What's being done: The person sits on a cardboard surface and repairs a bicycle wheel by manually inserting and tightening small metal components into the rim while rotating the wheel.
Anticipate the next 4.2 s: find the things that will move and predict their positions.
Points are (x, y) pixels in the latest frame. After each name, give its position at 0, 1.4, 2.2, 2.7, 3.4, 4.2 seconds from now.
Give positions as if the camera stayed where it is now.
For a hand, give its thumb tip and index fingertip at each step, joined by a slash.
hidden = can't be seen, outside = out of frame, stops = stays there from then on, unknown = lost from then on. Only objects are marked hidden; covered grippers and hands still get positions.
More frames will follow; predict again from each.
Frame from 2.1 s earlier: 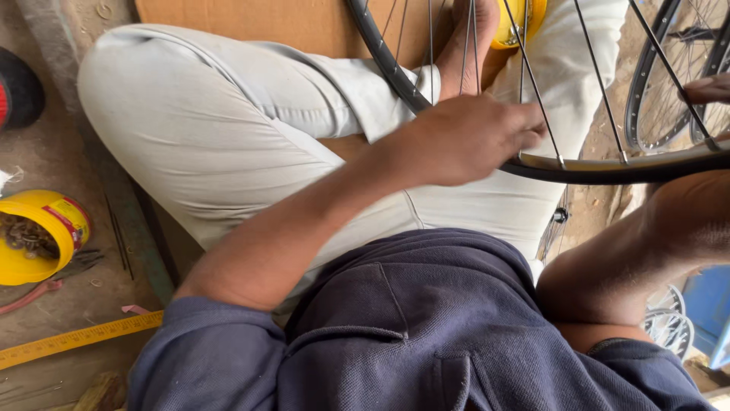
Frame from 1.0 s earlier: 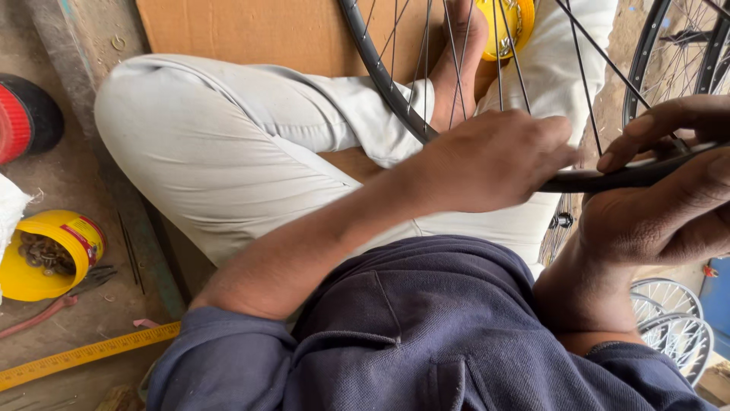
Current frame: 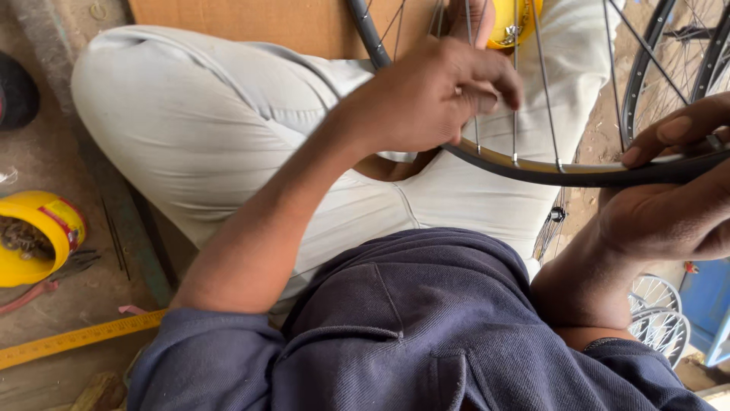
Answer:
black spoked bicycle wheel: (553, 69) (557, 70) (562, 75) (569, 82) (570, 78) (572, 67)
left hand: (518, 99)/(535, 98) (532, 114)/(524, 116) (573, 170)/(540, 168) (580, 166)/(546, 165) (578, 170)/(546, 166) (543, 134)/(553, 129)
right hand: outside/(699, 133) outside/(663, 162) outside/(715, 174) outside/(716, 187) outside/(718, 183) outside/(728, 151)

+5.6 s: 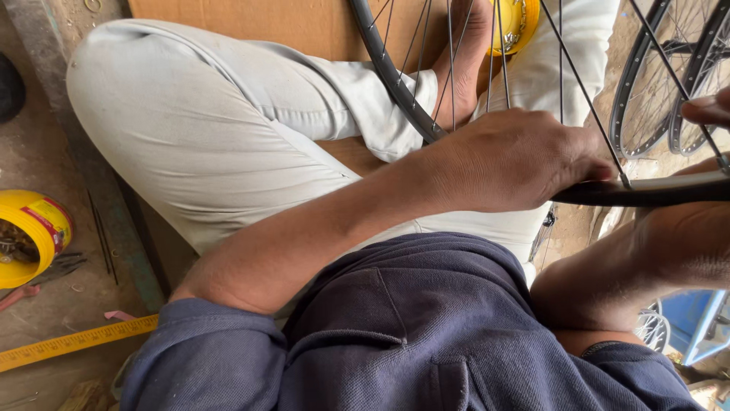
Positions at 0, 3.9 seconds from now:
left hand: (600, 173)/(574, 170) (625, 181)/(597, 181)
right hand: outside/(714, 117) (660, 222)/(653, 187)

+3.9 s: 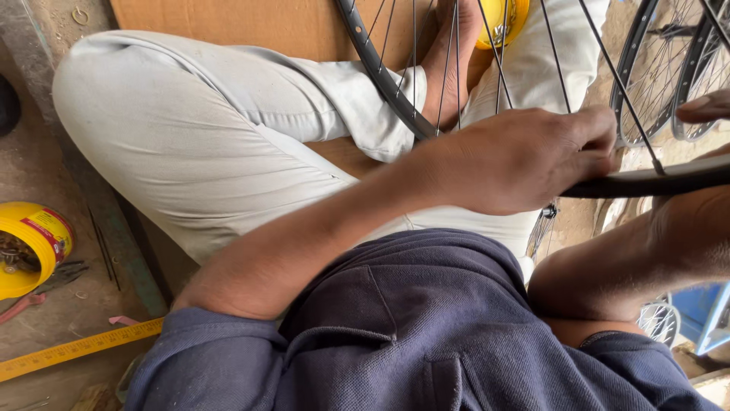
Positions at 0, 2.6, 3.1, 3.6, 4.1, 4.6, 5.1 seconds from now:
black spoked bicycle wheel: (547, 69) (540, 68) outside hidden outside hidden outside
left hand: (614, 166)/(588, 167) (608, 166)/(583, 161) outside unknown

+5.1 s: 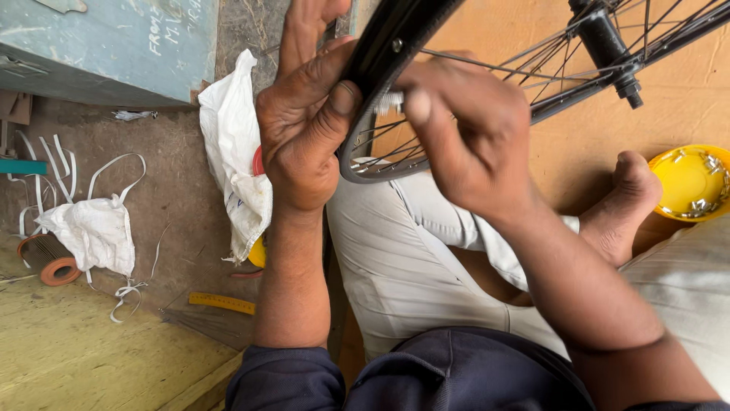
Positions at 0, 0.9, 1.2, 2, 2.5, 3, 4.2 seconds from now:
black spoked bicycle wheel: (595, 43) (634, 33) (638, 37) (640, 39) (667, 18) (660, 17) (666, 15)
round silver spoke wrench: (390, 103) (413, 74) (415, 75) (425, 57) (522, 30) (463, 35) (471, 28)
left hand: (354, 99)/(371, 59) (372, 50)/(391, 1) (375, 50)/(397, 4) (377, 39)/outside (404, 79)/outside (402, 93)/(408, 13) (404, 92)/(421, 9)
right hand: (409, 81)/(406, 96) (409, 88)/(421, 40) (404, 84)/(415, 32) (398, 82)/(422, 8) (488, 57)/(519, 13) (440, 44)/outside (448, 56)/(476, 1)

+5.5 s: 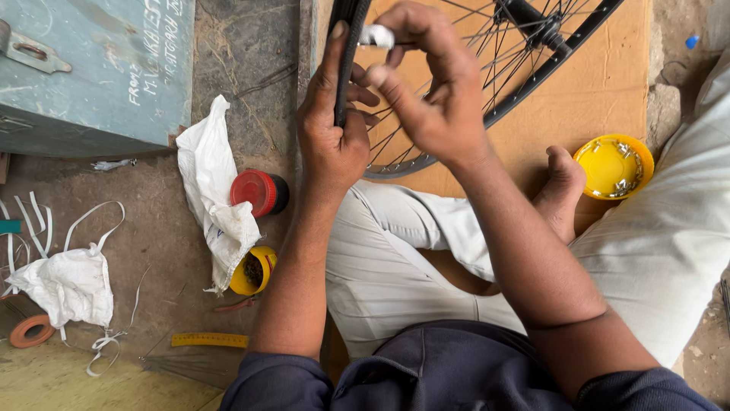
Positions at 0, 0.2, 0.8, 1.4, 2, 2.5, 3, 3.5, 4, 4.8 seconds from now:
black spoked bicycle wheel: (525, 23) (524, 23) (529, 16) (509, 49) (510, 45) (510, 41) (522, 35) (523, 35) (521, 37) (496, 68)
round silver spoke wrench: (376, 38) (377, 41) (375, 41) (371, 76) (346, 81) (347, 66) (354, 66) (359, 69) (368, 52) (351, 72)
left hand: (342, 103)/(337, 35) (343, 103)/(339, 37) (348, 103)/(342, 27) (353, 122)/(326, 75) (320, 110)/(317, 60) (303, 99)/(324, 57) (308, 97)/(329, 52) (310, 94)/(331, 52) (309, 78)/(311, 27) (314, 57)/(329, 40)
right hand: (365, 73)/(378, 27) (385, 48)/(385, 28) (373, 67)/(377, 23) (370, 74)/(371, 53) (355, 88)/(340, 43) (351, 101)/(351, 46) (353, 86)/(358, 45) (354, 81)/(357, 32) (357, 89)/(369, 49) (352, 90)/(350, 49)

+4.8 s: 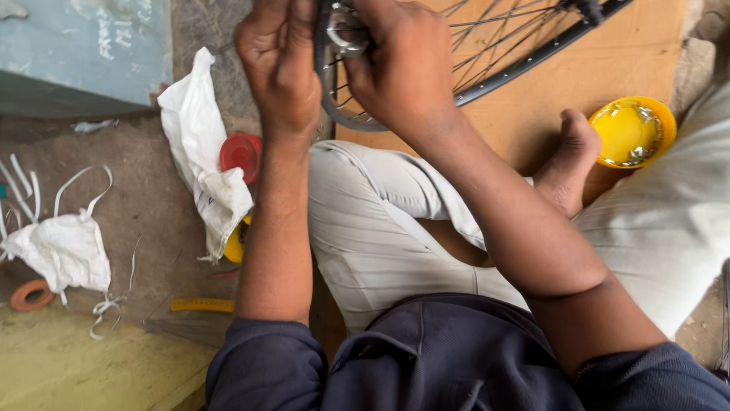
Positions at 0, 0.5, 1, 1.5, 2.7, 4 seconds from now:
black spoked bicycle wheel: (513, 23) outside outside outside outside outside
round silver spoke wrench: (348, 30) (371, 51) (369, 43) (394, 1) (356, 17) (445, 3)
left hand: (305, 11)/outside (328, 16)/outside (333, 12)/outside (338, 27)/outside (334, 68)/(320, 1) (383, 72)/(361, 17)
right hand: (350, 51)/(347, 1) (364, 68)/(364, 24) (377, 71)/(376, 21) (391, 52)/(413, 14) (363, 53)/(360, 1) (436, 23)/outside

